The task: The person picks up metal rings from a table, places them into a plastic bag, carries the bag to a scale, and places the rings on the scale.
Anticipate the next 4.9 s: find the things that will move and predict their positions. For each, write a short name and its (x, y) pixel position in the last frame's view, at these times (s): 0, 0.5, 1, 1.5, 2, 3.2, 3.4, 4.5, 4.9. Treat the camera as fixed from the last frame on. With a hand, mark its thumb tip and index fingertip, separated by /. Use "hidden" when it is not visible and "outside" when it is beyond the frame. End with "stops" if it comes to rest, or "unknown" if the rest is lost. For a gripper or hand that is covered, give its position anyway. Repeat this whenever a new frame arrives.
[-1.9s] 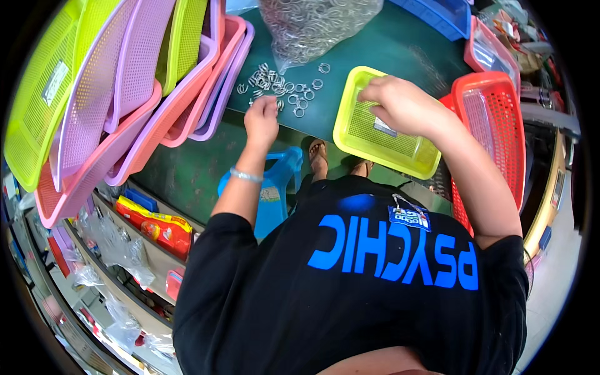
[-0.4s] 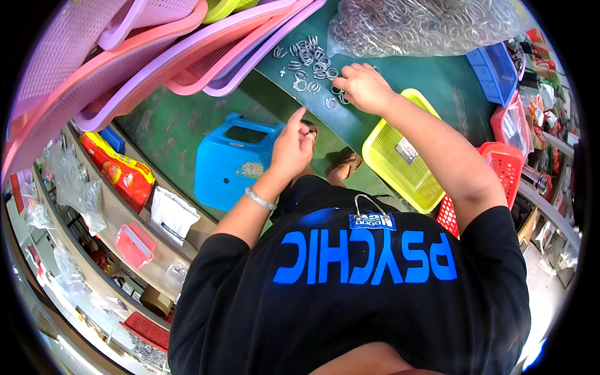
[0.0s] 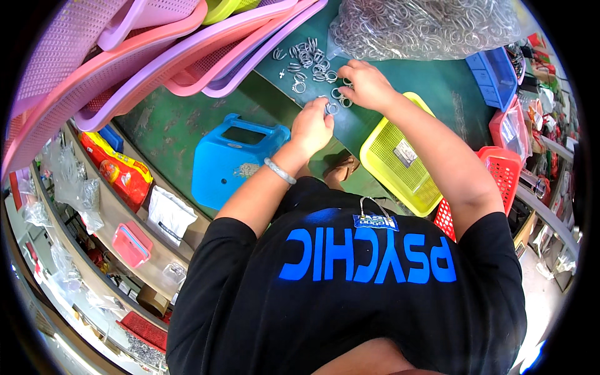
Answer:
left hand: (329, 116)/(324, 98) (333, 123)/(332, 107) (320, 121)/(320, 107) (308, 96)/(300, 75) (319, 103)/(316, 85) (314, 104)/(310, 86) stops
right hand: (346, 91)/(341, 75) (332, 91)/(327, 83) (338, 85)/(328, 76) (331, 89)/(325, 82) (330, 67)/(324, 52) (320, 52)/(317, 40) (320, 52)/(315, 39) (316, 62)/(297, 44) (311, 67)/(292, 48)

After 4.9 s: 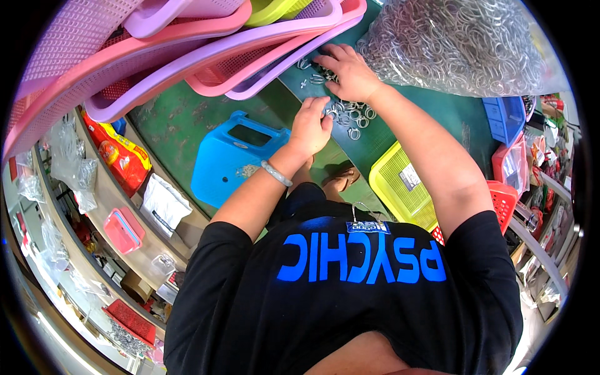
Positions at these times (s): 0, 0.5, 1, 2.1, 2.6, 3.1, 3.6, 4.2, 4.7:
left hand: (329, 117)/(328, 100) (330, 116)/(330, 99) (366, 148)/(361, 127) (390, 136)/(398, 114) (403, 172)/(410, 153) (404, 182)/(410, 167) (407, 189)/(414, 175) (395, 185)/(398, 169) (396, 193)/(400, 178)
right hand: (332, 80)/(317, 58) (344, 80)/(332, 58) (441, 182)/(448, 171) (440, 230)/(454, 229) (433, 237)/(442, 224) (426, 243)/(443, 227) (440, 235)/(454, 225) (436, 239)/(441, 227) (436, 231)/(454, 216)

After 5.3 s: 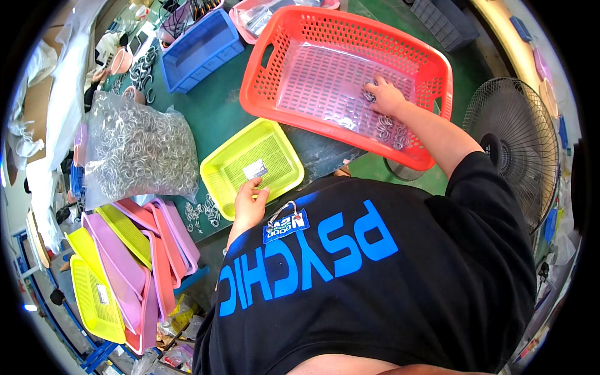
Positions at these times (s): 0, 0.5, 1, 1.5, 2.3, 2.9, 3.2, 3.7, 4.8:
clear plastic bag of metal rings: (141, 150) (141, 150) (141, 150) (141, 150) (147, 141) (141, 150) (132, 158) (129, 162) (94, 187)
left hand: (267, 190)/(259, 180) (268, 185)/(262, 175) (238, 199)/(215, 192) (160, 199)/(138, 209) (110, 182)/(108, 175) (103, 198)/(110, 191) (103, 208)/(109, 201) (93, 206)/(96, 201) (55, 236)/(61, 232)
right hand: (374, 106)/(365, 89) (374, 100)/(368, 83) (353, 82)/(352, 62) (219, 80)/(210, 69) (109, 92)/(122, 74) (112, 85)/(113, 93) (96, 100)/(100, 110) (87, 106)/(89, 112) (28, 117)/(24, 131)

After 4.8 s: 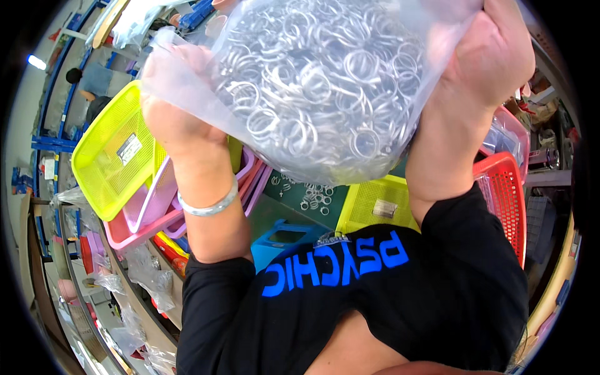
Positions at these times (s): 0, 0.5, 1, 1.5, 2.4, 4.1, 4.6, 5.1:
clear plastic bag of metal rings: (314, 84) (310, 120) (378, 148) (453, 150) outside hidden hidden hidden
left hand: (173, 50)/(193, 58) (105, 71)/(106, 75) (202, 32)/(188, 51) outside outside unknown

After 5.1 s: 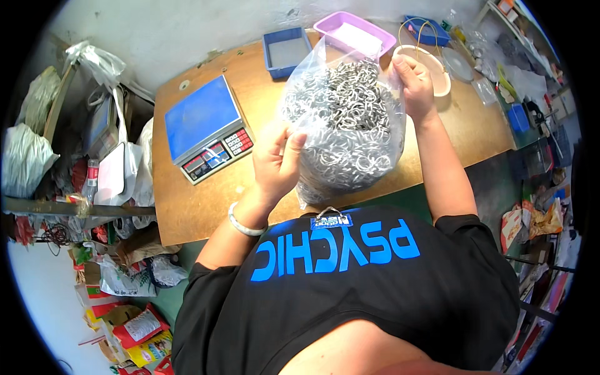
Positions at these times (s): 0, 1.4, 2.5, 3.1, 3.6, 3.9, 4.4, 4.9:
handful of metal rings: hidden (367, 55) (372, 62) (368, 67) (354, 62) (347, 51) (346, 45) (349, 55)
left hand: (304, 134)/(299, 138) (378, 80)/(377, 47) (358, 41)/(381, 57) (354, 39)/(387, 60) (334, 28)/(368, 43) (315, 21)/(350, 26) (313, 14)/(350, 17) (318, 20)/(357, 26)
right hand: (396, 59)/(391, 71) (376, 72)/(360, 54) (397, 43)/(383, 30) (395, 73)/(379, 27) (405, 55)/(390, 35) (375, 75)/(378, 65) (369, 67)/(370, 59) (365, 52)/(361, 38)

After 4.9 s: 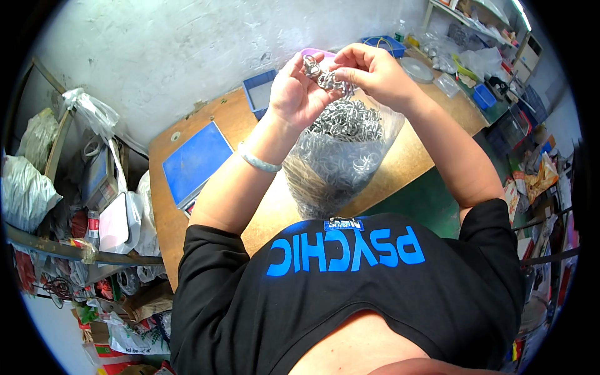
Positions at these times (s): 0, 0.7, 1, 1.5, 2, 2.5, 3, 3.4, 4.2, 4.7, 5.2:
handful of metal rings: (327, 78) (339, 76) (337, 72) (303, 79) (271, 95) (263, 114) (253, 128) (271, 117) (164, 176) (193, 201) (217, 208)
left hand: (298, 55)/(328, 55) (330, 67)/(337, 69) (321, 63)/(331, 66) (280, 56)/(308, 57) (260, 80)/(276, 71) (255, 89)/(266, 90) (248, 103)/(254, 104) (266, 90)/(281, 90) (145, 167)/(153, 162) (207, 195)/(195, 182) (181, 202)/(180, 201)
right hand: (338, 72)/(333, 62) (353, 37)/(338, 42) (361, 29)/(341, 35) (315, 44)/(302, 45) (325, 97)/(314, 92) (306, 99)/(292, 89) (313, 80)/(311, 80) (315, 66)/(310, 67) (138, 162)/(147, 163) (200, 175)/(188, 183) (217, 187)/(204, 198)

